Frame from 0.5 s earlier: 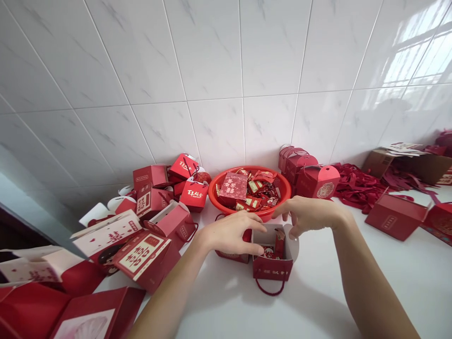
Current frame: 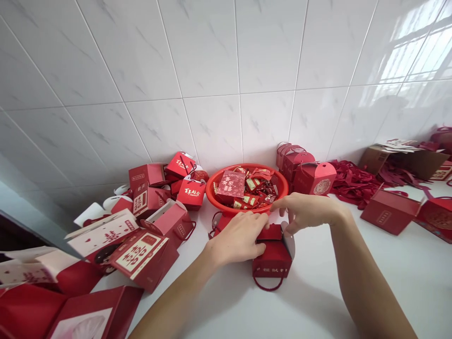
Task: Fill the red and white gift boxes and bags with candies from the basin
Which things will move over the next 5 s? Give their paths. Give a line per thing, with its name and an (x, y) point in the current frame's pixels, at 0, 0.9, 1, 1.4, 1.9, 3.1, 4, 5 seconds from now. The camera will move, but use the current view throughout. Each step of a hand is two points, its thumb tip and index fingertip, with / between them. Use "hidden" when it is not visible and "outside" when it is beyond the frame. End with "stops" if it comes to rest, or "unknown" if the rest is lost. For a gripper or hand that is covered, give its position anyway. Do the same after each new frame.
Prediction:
red gift box with cord handles: (273, 254) (270, 260) (270, 259) (273, 257) (273, 249) (333, 225) (328, 226) (328, 226)
red gift box with cord handles: (225, 229) (225, 229) (225, 229) (225, 229) (225, 229) (225, 229) (225, 229) (243, 265)
left hand: (261, 245)/(263, 237) (271, 259)/(279, 226) (268, 252)/(278, 225) (276, 246)/(272, 221) (280, 245)/(279, 233) (311, 226)/(308, 213) (215, 227)/(220, 218) (251, 221)/(259, 217)
right hand: (286, 236)/(271, 218) (279, 230)/(251, 222) (279, 229)/(252, 221) (275, 231)/(265, 220) (264, 274)/(250, 252) (342, 251)/(313, 199) (284, 238)/(269, 208) (257, 240)/(251, 223)

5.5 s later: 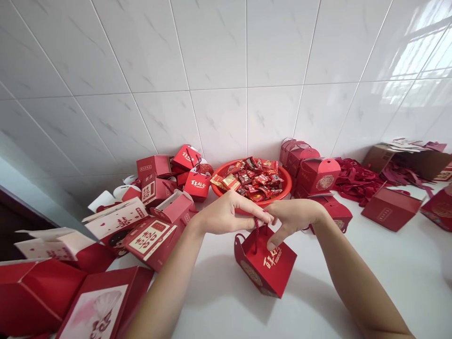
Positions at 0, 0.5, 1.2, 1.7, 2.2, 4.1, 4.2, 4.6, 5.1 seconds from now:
red gift box with cord handles: (266, 261) (254, 251) (241, 240) (231, 241) (228, 244) (262, 239) (262, 240) (261, 239) (264, 237)
left hand: (262, 227)/(274, 225) (257, 286)/(287, 285) (244, 221)/(251, 217) (232, 216)/(238, 224) (227, 214)/(233, 219) (257, 238)/(255, 225) unknown

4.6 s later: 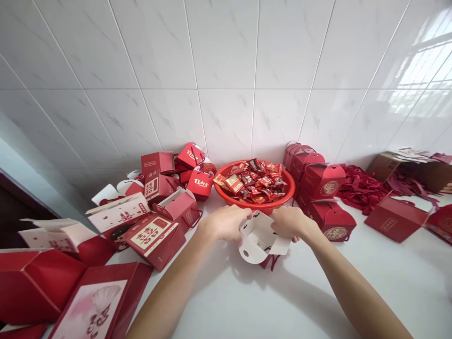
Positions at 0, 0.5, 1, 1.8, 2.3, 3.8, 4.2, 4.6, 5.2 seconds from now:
left hand: (240, 245)/(249, 222) (250, 210)/(251, 208) (252, 198)/(253, 197) (250, 196)/(252, 188) (253, 182)/(252, 181) (254, 208)/(258, 207) (255, 211)/(262, 207) (255, 208)/(260, 203) (260, 195)/(268, 188)
right hand: (276, 224)/(278, 229) (277, 195)/(281, 204) (263, 198)/(257, 190) (261, 181)/(262, 187) (261, 180)/(267, 181) (273, 180)/(272, 177) (274, 174)/(274, 167) (267, 181)/(267, 163) (269, 173)/(269, 167)

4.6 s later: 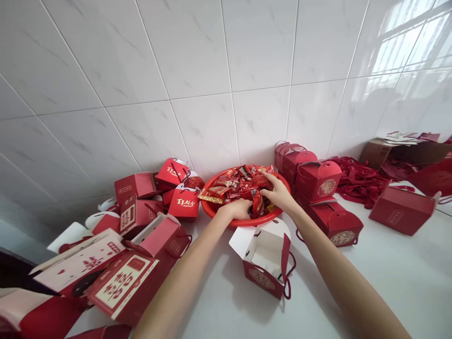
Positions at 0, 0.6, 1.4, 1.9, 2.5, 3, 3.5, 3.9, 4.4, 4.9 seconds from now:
red and gold candy packet: (257, 204) (260, 199) (254, 185) (256, 187) (261, 182) (267, 177) stops
left hand: (251, 223)/(256, 215) (253, 208)/(261, 198) (249, 190)/(248, 178) (249, 190)/(246, 179) (252, 197)/(252, 179) (249, 214)/(257, 211) (260, 218)/(263, 218) (260, 218)/(266, 218) (255, 219)/(263, 215) (248, 193)/(251, 184)

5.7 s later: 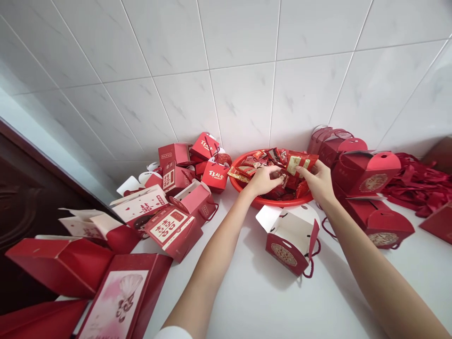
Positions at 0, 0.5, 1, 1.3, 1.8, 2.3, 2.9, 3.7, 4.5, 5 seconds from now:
red and gold candy packet: (301, 164) (300, 164) (299, 165) (297, 164) (292, 162) hidden hidden hidden hidden hidden
small dark red wrapped candy: (280, 176) (281, 175) (281, 174) (280, 172) (272, 160) (282, 160) (284, 160) (314, 154) (301, 197) hidden
red candy packet with white label: hidden hidden hidden hidden hidden hidden hidden (287, 172) (282, 163) (295, 172)
left hand: (282, 178)/(286, 174) (281, 175)/(285, 169) (281, 173)/(284, 166) (281, 173)/(284, 165) (268, 159)/(270, 154) (280, 169)/(281, 159) (279, 166)/(280, 158) (274, 175)/(280, 168) (270, 157)/(275, 152) (280, 165)/(286, 158)
right hand: (296, 165)/(297, 160) (294, 167)/(294, 159) (292, 167)/(293, 161) (292, 167)/(292, 162) (292, 166)/(285, 156) (282, 165)/(292, 178) (288, 158)/(286, 161) (319, 140)/(318, 147) (298, 183)/(290, 187) (297, 180)/(295, 171)

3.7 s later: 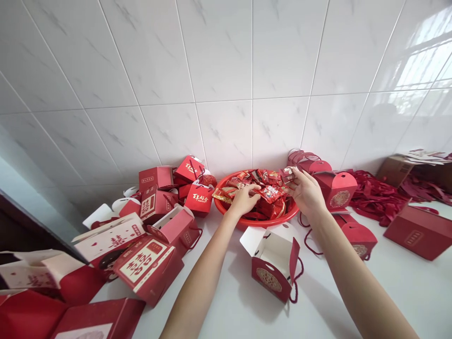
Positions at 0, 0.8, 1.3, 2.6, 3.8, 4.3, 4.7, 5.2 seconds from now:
red gift box with cord handles: (274, 266) (274, 266) (274, 266) (292, 272) (285, 283) (279, 278) (277, 277) (282, 282)
small dark red wrapped candy: (288, 178) (278, 220) hidden hidden hidden hidden hidden hidden
red candy packet with white label: (268, 193) (262, 188) (270, 197) (286, 259) hidden hidden hidden hidden
left hand: (257, 197)/(263, 189) (251, 181)/(256, 176) (258, 190)/(264, 183) (274, 254)/(268, 261) (277, 279)/(274, 263) (266, 276)/(254, 258) (267, 282)/(259, 249) (272, 279)/(267, 251)
right hand: (290, 167)/(291, 171) (273, 207)/(268, 211) (273, 204)/(272, 195) (292, 251)/(290, 232) (300, 257)/(296, 265) (341, 269)/(338, 268) (291, 268)/(294, 256) (294, 260)/(284, 244)

